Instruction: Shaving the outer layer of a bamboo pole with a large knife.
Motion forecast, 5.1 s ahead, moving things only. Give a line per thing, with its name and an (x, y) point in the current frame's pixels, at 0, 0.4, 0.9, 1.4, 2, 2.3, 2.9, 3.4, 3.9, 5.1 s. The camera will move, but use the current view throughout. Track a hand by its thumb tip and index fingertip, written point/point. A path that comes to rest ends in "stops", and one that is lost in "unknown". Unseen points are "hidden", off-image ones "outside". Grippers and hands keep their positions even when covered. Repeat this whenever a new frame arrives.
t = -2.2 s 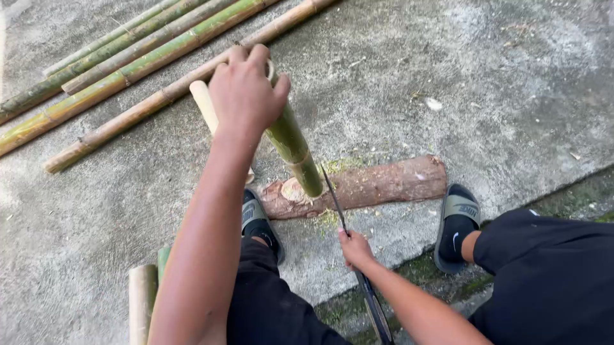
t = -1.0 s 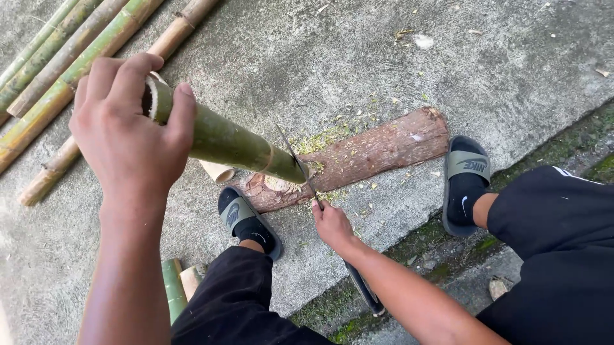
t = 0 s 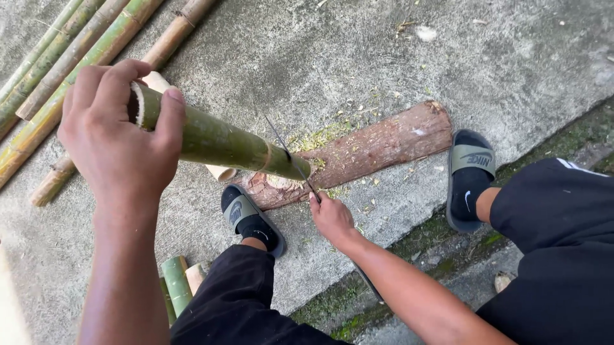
green bamboo pole, partly shaved: (223, 144) (226, 139) (229, 144) (228, 142) (225, 141) (226, 171) (285, 277) (306, 309) (299, 308) (293, 323)
large knife with long black handle: (327, 213) (328, 207) (326, 210) (323, 205) (341, 210) (328, 200) (349, 223) (366, 155) (363, 186) (370, 288)
left hand: (162, 108)/(148, 84) (162, 108)/(151, 85) (167, 109)/(155, 86) (170, 111)/(157, 90) (162, 115)/(149, 97) (192, 180)/(137, 150) outside/(259, 344) outside outside outside
right hand: (311, 197)/(318, 204) (313, 190)/(318, 196) (308, 194)/(313, 205) (307, 191)/(311, 199) (329, 197)/(334, 202) (314, 188)/(318, 196) (324, 210)/(330, 209) (347, 166)/(353, 161) (320, 177)/(329, 171) (329, 267)/(339, 269)

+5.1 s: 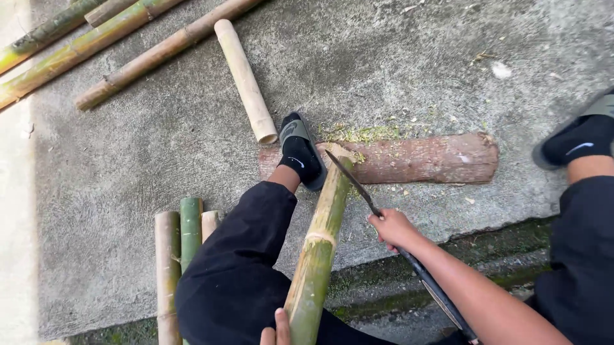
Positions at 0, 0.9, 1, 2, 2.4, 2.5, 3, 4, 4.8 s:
green bamboo pole, partly shaved: (318, 251) (327, 198) (329, 193) (322, 194) (321, 196) (321, 198) (316, 205) (314, 213) (325, 201)
large knife with long black handle: (401, 245) (381, 210) (384, 195) (384, 188) (385, 182) (386, 181) (386, 173) (388, 165) (391, 176)
left hand: (287, 322)/(282, 307) (348, 175)/(339, 162) (344, 159)/(336, 150) (330, 154)/(325, 139) (331, 151)/(325, 137) (330, 149)/(325, 136) (333, 141)/(327, 130) (337, 127)/(333, 117) (344, 187)/(314, 166)
right hand: (369, 214)/(375, 220) (353, 212)/(375, 218) (354, 207)/(378, 218) (354, 195)/(379, 210) (355, 188)/(377, 201) (354, 186)/(377, 199) (355, 173)/(378, 187) (356, 158)/(379, 176) (391, 161)/(388, 191)

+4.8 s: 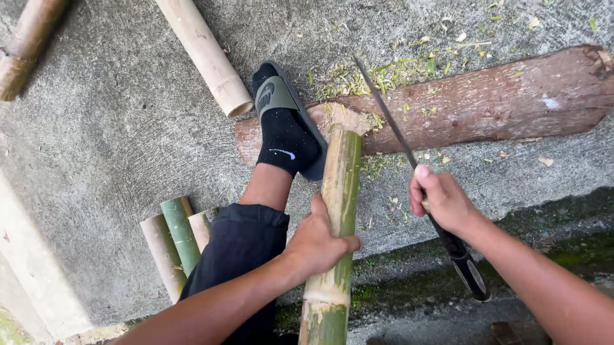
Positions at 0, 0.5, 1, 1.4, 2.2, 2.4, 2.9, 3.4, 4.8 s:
green bamboo pole, partly shaved: (332, 264) (333, 254) (334, 255) (339, 259) (340, 239) (339, 218) (339, 215) (335, 219) (330, 233)
large knife with long black handle: (424, 187) (415, 203) (404, 199) (406, 192) (409, 204) (406, 196) (408, 197) (408, 192) (408, 168)
left hand: (355, 242)/(310, 194) (357, 218)/(312, 196) (359, 223)/(308, 171) (366, 228)/(313, 169) (347, 209)/(322, 203) (341, 157)/(328, 156) (338, 163)/(326, 168) (335, 158)/(324, 158) (330, 139)/(320, 139)
right hand: (422, 171)/(420, 204) (401, 191)/(401, 212) (374, 184)/(385, 202) (375, 181)/(392, 203) (364, 207)/(397, 216) (361, 209)/(395, 213) (361, 210)/(394, 215) (359, 205)/(397, 212) (356, 178)/(394, 186)

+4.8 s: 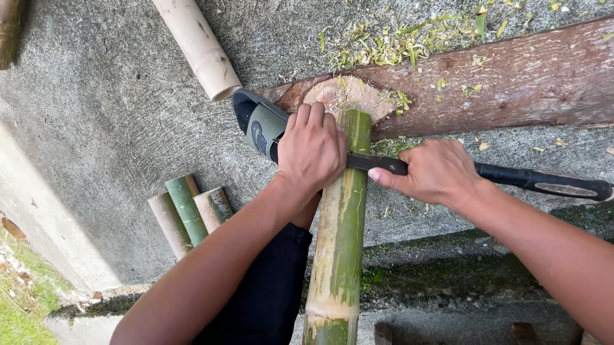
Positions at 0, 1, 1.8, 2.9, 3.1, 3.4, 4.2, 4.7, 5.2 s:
large knife with long black handle: (439, 170) (439, 153) (442, 144) (445, 138) (444, 136) (445, 136) (444, 210) (444, 204) (443, 202)
left hand: (341, 132)/(329, 130) (338, 113)/(327, 112) (335, 103)/(325, 103) (335, 91)/(324, 92) (335, 90)/(325, 90) (334, 88)/(322, 89) (346, 168)/(334, 125) (349, 163)/(334, 122) (350, 161)/(334, 120)
right hand: (372, 179)/(419, 185) (371, 160)/(422, 169) (370, 151)/(424, 157) (368, 139)/(423, 149) (368, 137)/(423, 148) (367, 132)/(422, 147) (378, 217)/(418, 221) stops

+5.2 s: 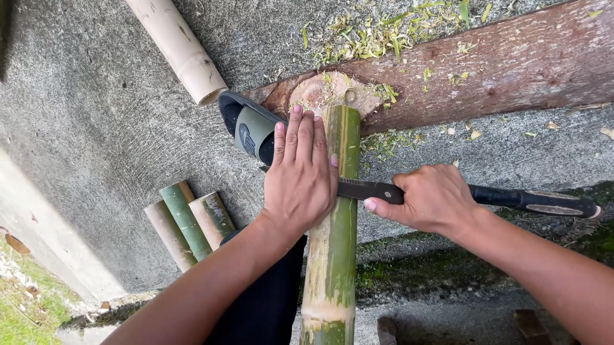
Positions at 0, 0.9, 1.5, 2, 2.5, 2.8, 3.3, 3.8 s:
large knife with long black handle: (430, 195) (429, 179) (428, 166) (427, 159) (427, 154) (426, 148) (427, 143) (423, 138)
left hand: (333, 159)/(314, 118) (332, 144)/(310, 106) (332, 126)/(312, 89) (331, 117)/(311, 82) (330, 107)/(309, 71) (329, 100)/(309, 64) (328, 92)/(309, 56) (327, 77)/(308, 43)
right hand: (369, 208)/(412, 211) (364, 192)/(409, 192) (363, 176)/(408, 180) (362, 167)/(407, 173) (361, 160)/(410, 169) (360, 154)/(406, 164) (358, 144)/(408, 157) (352, 134)/(402, 150)

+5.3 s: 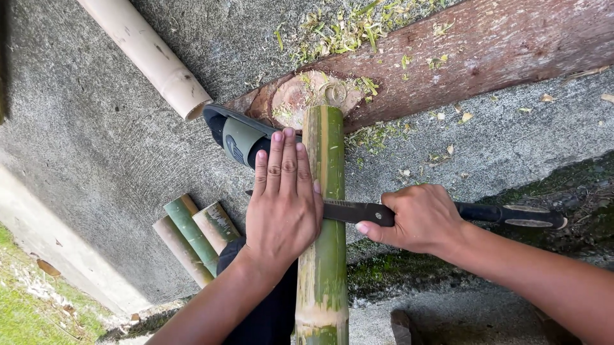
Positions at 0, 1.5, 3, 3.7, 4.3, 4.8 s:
large knife with long black handle: (408, 214) (412, 192) (414, 165) (414, 154) (413, 148) (412, 143)
left hand: (315, 185)/(295, 146) (315, 167)/(293, 130) (310, 126)/(288, 90) (308, 112)/(287, 78) (306, 104)/(288, 68) (303, 97)/(286, 61)
right hand: (362, 232)/(400, 228) (360, 213)/(401, 206) (353, 175)/(399, 180) (350, 163)/(397, 171) (347, 156)/(391, 164) (344, 149)/(391, 157)

